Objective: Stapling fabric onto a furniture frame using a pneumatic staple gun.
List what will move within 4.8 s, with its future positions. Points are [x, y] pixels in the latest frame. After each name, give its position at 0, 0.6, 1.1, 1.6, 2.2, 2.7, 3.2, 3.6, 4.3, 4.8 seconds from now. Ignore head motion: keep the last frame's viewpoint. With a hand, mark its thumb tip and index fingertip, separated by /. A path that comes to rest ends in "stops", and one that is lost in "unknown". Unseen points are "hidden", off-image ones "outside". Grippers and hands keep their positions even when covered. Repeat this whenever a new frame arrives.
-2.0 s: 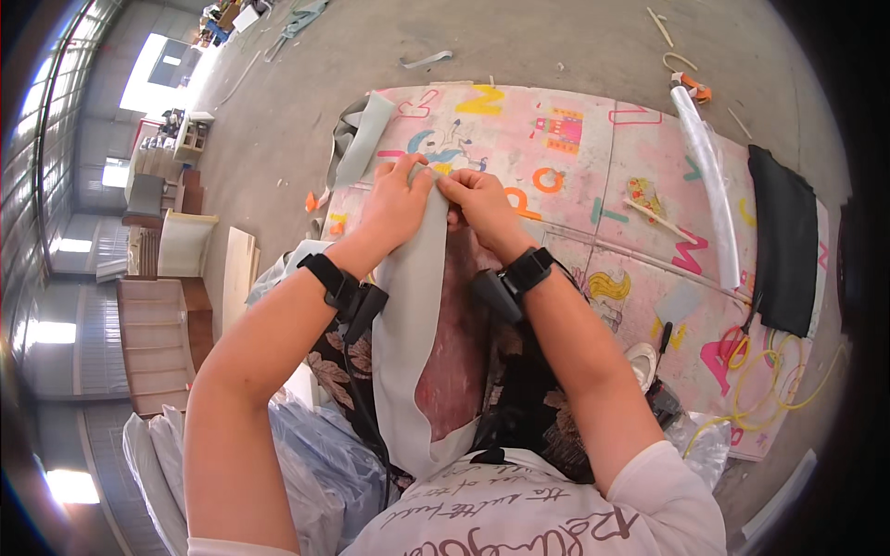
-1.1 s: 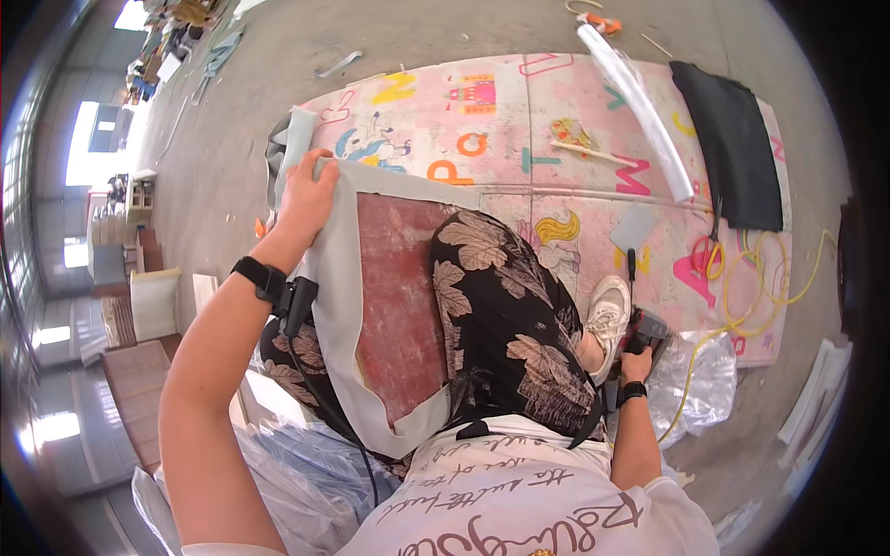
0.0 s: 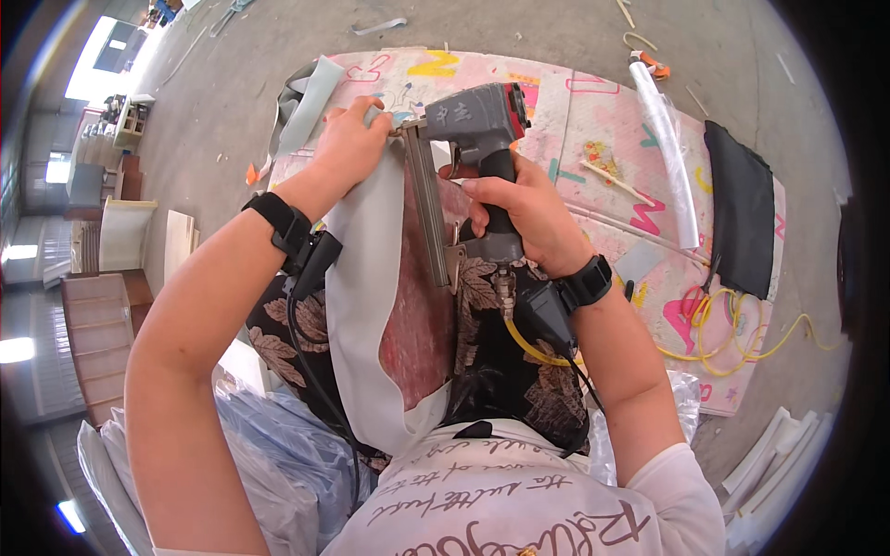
wooden panel wrapped in grey fabric: [389, 285] [403, 281] [404, 284] [460, 306] [337, 271] [347, 258] [351, 277] [339, 282] [365, 268] [360, 274]
grey pneumatic staple gun: [476, 156] [559, 185] [666, 341] hidden hidden hidden hidden hidden [571, 448] [571, 448]
left hand: [386, 118]/[376, 100] [383, 145]/[358, 126] [475, 382]/[389, 308] [515, 434]/[444, 345] [362, 314]/[311, 278] [364, 314]/[341, 287] [360, 344]/[335, 310] [366, 345]/[348, 322] [389, 340]/[375, 331] [390, 341]/[361, 335]
right hand: [473, 186]/[462, 166] [568, 178]/[559, 172] [666, 313]/[673, 303] [504, 330]/[483, 323] [344, 263]/[356, 274] [367, 280]/[389, 305] [380, 271]/[385, 286] [367, 272]/[382, 292] [414, 299]/[439, 329] [391, 315]/[406, 330]

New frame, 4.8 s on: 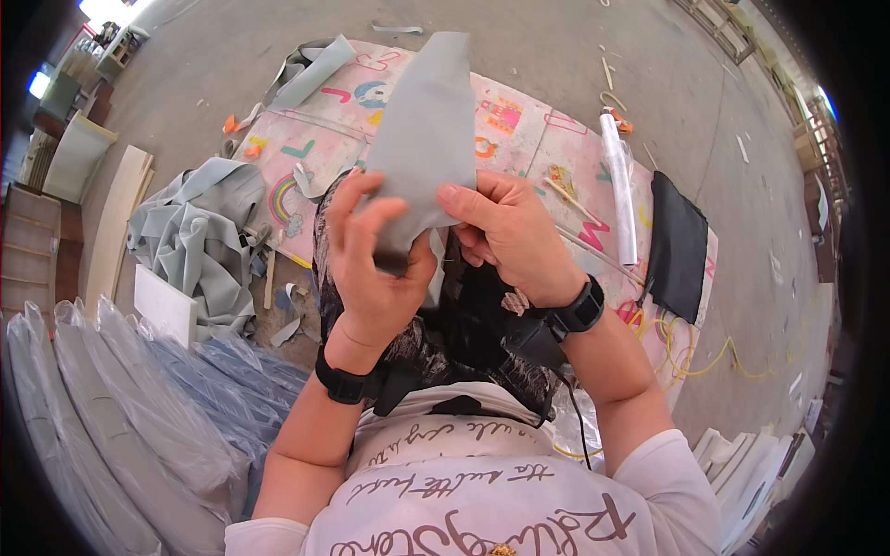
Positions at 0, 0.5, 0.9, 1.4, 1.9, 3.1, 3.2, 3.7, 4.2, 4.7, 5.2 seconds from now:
wooden panel wrapped in grey fabric: [423, 150] [426, 161] [428, 154] [430, 155] [428, 150] [423, 164] [425, 165] [437, 172] [424, 162] [448, 173] [459, 160]
left hand: [413, 236]/[408, 205] [417, 257]/[422, 223] [419, 244]/[432, 224] [416, 238]/[431, 232] [418, 251]/[430, 241] [410, 279]/[410, 224] [403, 280]/[415, 229] [425, 282]/[403, 202] [441, 270]/[366, 180] [419, 260]/[430, 178] [421, 269]/[442, 204]
right hand: [445, 187]/[445, 214] [454, 216]/[445, 238] [473, 211]/[472, 203] [470, 214]/[451, 205] [458, 241]/[452, 226] [439, 246]/[431, 236] [440, 245]/[433, 236] [457, 260]/[448, 255] [450, 276]/[437, 259] [480, 276]/[477, 248] [562, 360]/[578, 355]

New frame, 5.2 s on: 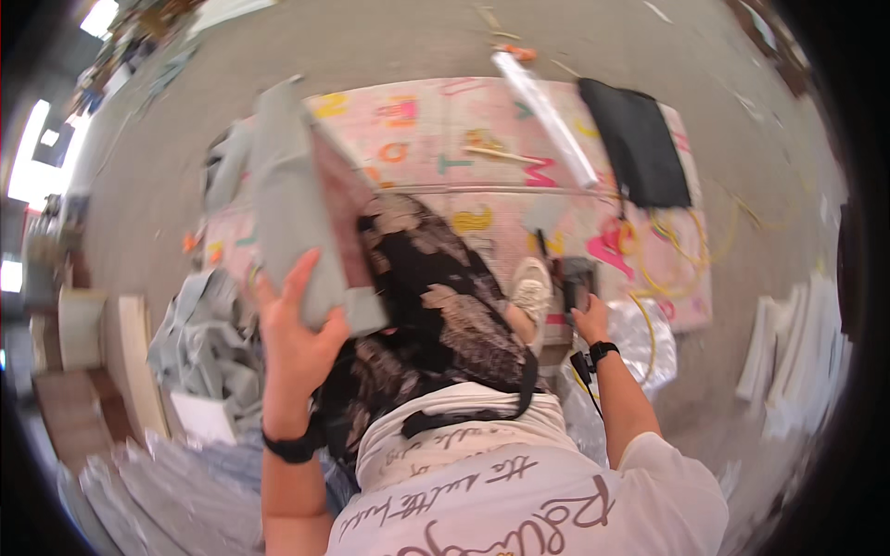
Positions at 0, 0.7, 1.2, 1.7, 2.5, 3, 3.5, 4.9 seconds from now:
wooden panel wrapped in grey fabric: [306, 208] [291, 217] [288, 217] [287, 231] [342, 205] [340, 215] [357, 193] [314, 214]
grey pneumatic staple gun: [574, 282] [568, 254] [414, 289] [575, 222] hidden hidden hidden [567, 325]
left hand: [325, 315]/[310, 255] [326, 314]/[307, 249] [328, 314]/[304, 247] [319, 327]/[253, 260] [419, 298]/[325, 247] [388, 280]/[339, 235] [346, 260]/[341, 219] [261, 156]/[244, 137]
right hand: [568, 305]/[583, 292] [559, 275]/[557, 264] [428, 326]/[403, 304] [572, 230]/[568, 221] [400, 109]/[385, 141] [385, 144]/[371, 166] [395, 141]/[378, 157] [333, 164]/[327, 180]

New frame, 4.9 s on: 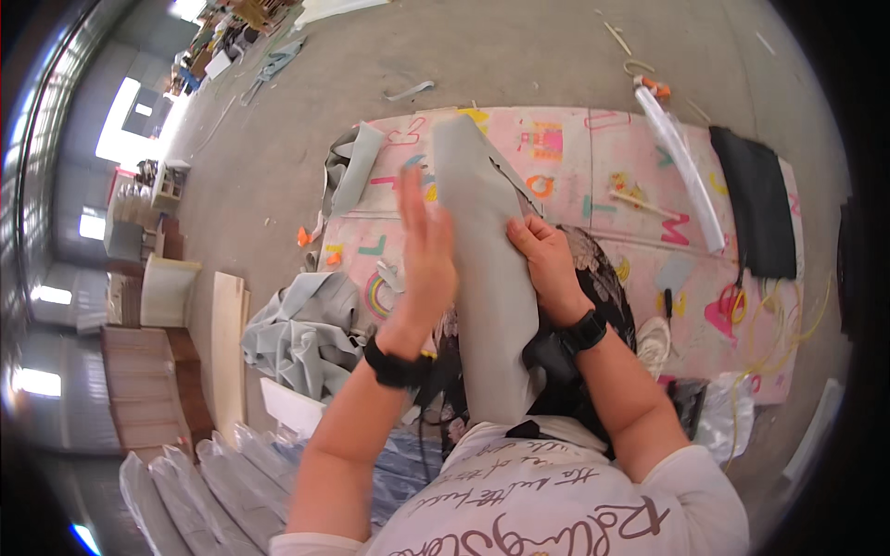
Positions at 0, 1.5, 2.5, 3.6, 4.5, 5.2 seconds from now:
wooden panel wrapped in grey fabric: [489, 271] [442, 285] [450, 278] [432, 292] stops
grey pneumatic staple gun: [687, 403] [687, 403] [683, 397] [514, 337] [541, 341] [523, 367]
left hand: [441, 204]/[410, 170] [414, 259]/[373, 240] [420, 247]/[376, 216] [420, 264]/[369, 233] [432, 301]/[378, 265] [425, 335]/[387, 308]
right hand: [511, 218]/[502, 232] [428, 256]/[437, 269] [667, 403]/[682, 395] [495, 281]/[489, 279] [518, 323]/[507, 321] [511, 327]/[500, 323]

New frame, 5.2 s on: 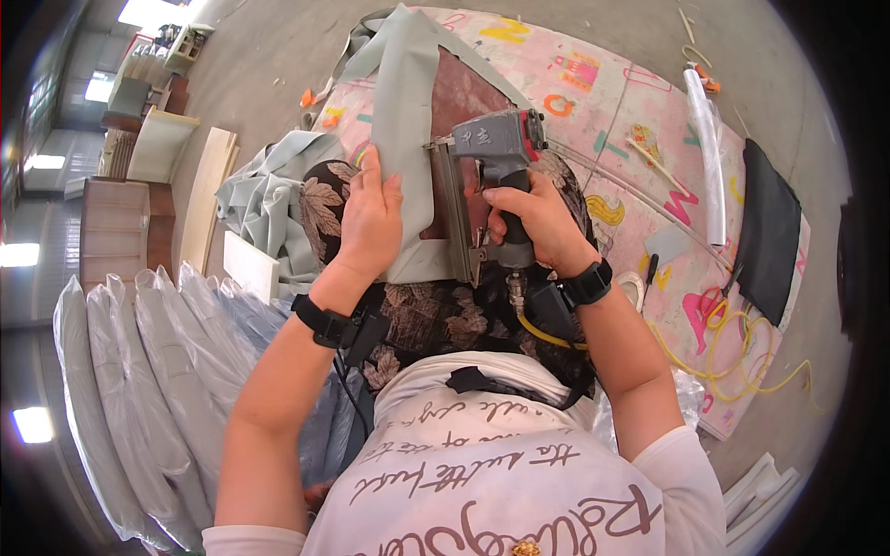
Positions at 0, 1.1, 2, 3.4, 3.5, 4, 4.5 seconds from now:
wooden panel wrapped in grey fabric: [423, 146] [433, 151] [433, 150] [530, 139] [529, 133] [476, 125] [479, 124]
grey pneumatic staple gun: [492, 170] [484, 255] [459, 302] hidden hidden hidden hidden
left hand: [397, 182]/[367, 146] [412, 224]/[368, 175] [408, 236]/[374, 171] [543, 265]/[553, 211] [534, 227]/[519, 151] [481, 213]/[450, 135] [478, 211]/[449, 137]
right hand: [490, 194]/[479, 190] [499, 263]/[486, 249] [544, 272]/[530, 253] [595, 184]/[588, 154] [567, 191]/[567, 152] [494, 219]/[504, 166] unknown

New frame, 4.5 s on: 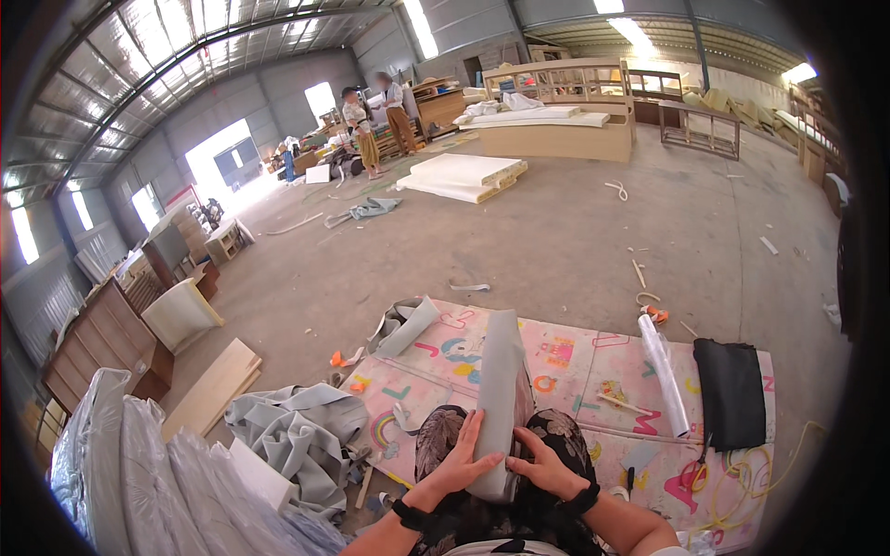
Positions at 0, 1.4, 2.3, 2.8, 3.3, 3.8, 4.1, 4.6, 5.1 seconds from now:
wooden panel wrapped in grey fabric: [501, 403] [489, 405] [467, 412] [473, 411] [476, 410] [479, 411] [478, 410] stops
left hand: [500, 456]/[479, 412] [480, 347]/[465, 345] [456, 331]/[463, 343] [466, 340]/[466, 340] [470, 339]/[464, 341] [476, 336]/[468, 338] stops

